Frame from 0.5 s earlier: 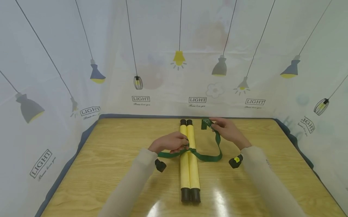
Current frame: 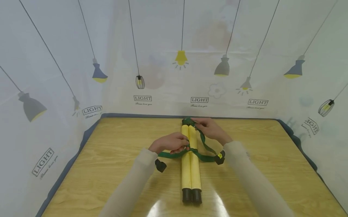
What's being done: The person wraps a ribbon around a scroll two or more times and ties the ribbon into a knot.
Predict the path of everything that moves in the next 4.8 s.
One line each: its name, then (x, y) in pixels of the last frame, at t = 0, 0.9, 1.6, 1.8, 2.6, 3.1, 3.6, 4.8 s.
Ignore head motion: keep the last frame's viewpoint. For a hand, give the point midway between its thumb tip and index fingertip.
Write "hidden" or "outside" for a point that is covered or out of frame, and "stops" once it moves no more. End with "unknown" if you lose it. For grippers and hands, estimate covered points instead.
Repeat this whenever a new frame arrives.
left hand: (188, 144) (187, 141) (187, 141) (184, 137) (178, 138) (177, 135) (172, 137) (196, 158)
right hand: (193, 121) (188, 139) (187, 142) (188, 142) (188, 143) (190, 142) stops

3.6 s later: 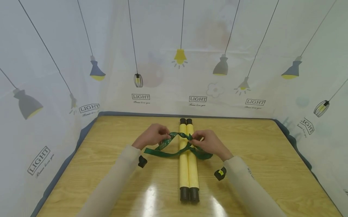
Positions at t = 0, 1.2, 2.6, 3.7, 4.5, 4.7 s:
left hand: (171, 136) (194, 157) (187, 136) (183, 135) (181, 134) (180, 134)
right hand: (190, 140) (189, 139) (187, 139) (195, 165) (205, 160) (212, 162)

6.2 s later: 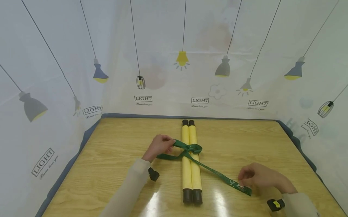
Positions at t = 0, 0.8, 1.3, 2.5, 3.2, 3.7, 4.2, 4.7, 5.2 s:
left hand: (175, 140) (188, 150) (190, 154) (193, 144) (191, 144) (183, 143) (179, 142) (177, 142) (176, 144)
right hand: (236, 177) (208, 144) (196, 145) (195, 142) (194, 145) (196, 146) (198, 144) (210, 144) (220, 148)

